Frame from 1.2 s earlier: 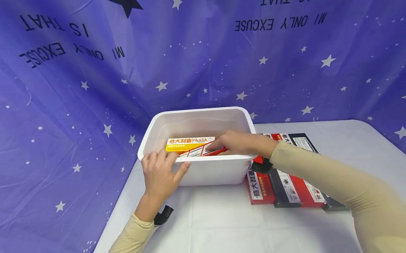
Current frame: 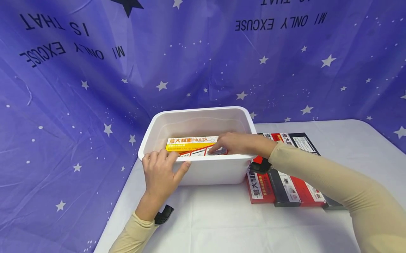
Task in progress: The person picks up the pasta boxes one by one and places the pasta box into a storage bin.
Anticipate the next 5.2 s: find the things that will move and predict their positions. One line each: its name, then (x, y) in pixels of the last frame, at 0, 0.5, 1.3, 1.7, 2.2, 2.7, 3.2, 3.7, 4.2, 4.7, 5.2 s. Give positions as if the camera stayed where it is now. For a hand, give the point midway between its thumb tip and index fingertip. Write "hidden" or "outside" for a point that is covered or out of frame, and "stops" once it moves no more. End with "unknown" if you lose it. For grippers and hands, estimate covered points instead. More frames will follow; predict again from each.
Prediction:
black pasta box with white nutrition labels: (305, 145) (305, 145) (305, 145) (305, 145) (305, 145) (305, 145) (316, 167) (317, 167) (324, 162) (325, 161) (328, 159)
right hand: (213, 158) (213, 155) (216, 145) (257, 132) (311, 150) (323, 172) (319, 181) (322, 180) (335, 178) (339, 179) (344, 175)

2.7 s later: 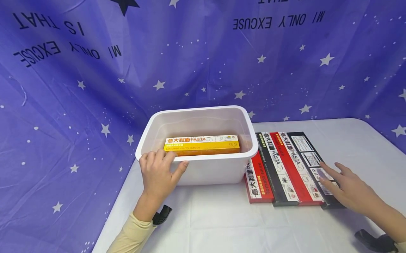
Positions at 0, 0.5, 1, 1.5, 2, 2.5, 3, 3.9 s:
black pasta box with white nutrition labels: (315, 167) (315, 167) (315, 167) (323, 162) (323, 161) (326, 159) (326, 147) (280, 110)
right hand: (321, 172) (317, 180) (321, 179) (333, 177) (338, 178) (342, 174) (342, 162) (305, 122)

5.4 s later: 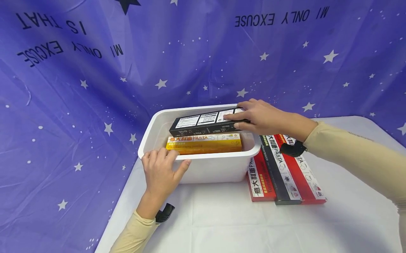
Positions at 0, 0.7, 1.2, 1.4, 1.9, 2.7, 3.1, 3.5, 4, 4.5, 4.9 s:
black pasta box with white nutrition labels: (209, 122) (204, 129) (199, 128) (199, 128) (199, 129) (203, 137) stops
right hand: (229, 122) (211, 128) (206, 127) (208, 126) (210, 127) (218, 124) (221, 121) (242, 117) (281, 134) (300, 149) (299, 163)

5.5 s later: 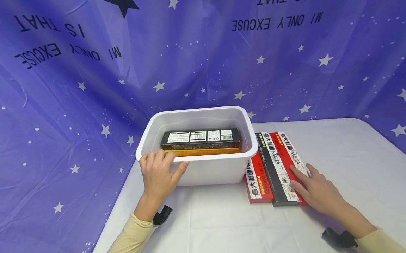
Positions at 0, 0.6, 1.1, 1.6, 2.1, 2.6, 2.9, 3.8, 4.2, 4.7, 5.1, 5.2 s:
red pasta box with white PASTA stripe: (293, 164) (295, 165) (298, 160) (299, 156) (300, 153) (305, 146) (306, 134) (271, 104) (252, 109) (229, 119) (208, 130) (204, 132)
right hand: (291, 177) (292, 176) (305, 175) (311, 172) (314, 172) (320, 162) (323, 148) (296, 115) (279, 117) (252, 124) (232, 133) (227, 135)

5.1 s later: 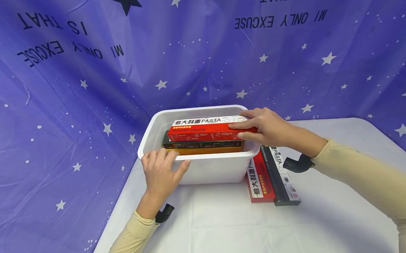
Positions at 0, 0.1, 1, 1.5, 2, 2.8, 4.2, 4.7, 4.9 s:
red pasta box with white PASTA stripe: (213, 129) (209, 130) (201, 144) (203, 147) (203, 147) (203, 150) hidden hidden hidden
right hand: (234, 132) (230, 134) (210, 147) (209, 150) (211, 153) (212, 155) (262, 125) (278, 145) (278, 155)

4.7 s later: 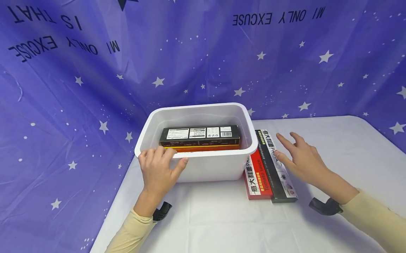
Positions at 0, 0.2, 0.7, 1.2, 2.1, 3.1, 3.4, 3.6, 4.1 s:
black pasta box with white PASTA stripe: (274, 164) (274, 164) (274, 164) (273, 162) (279, 150) stops
right hand: (276, 143) (275, 152) (273, 165) (268, 173) (287, 163) stops

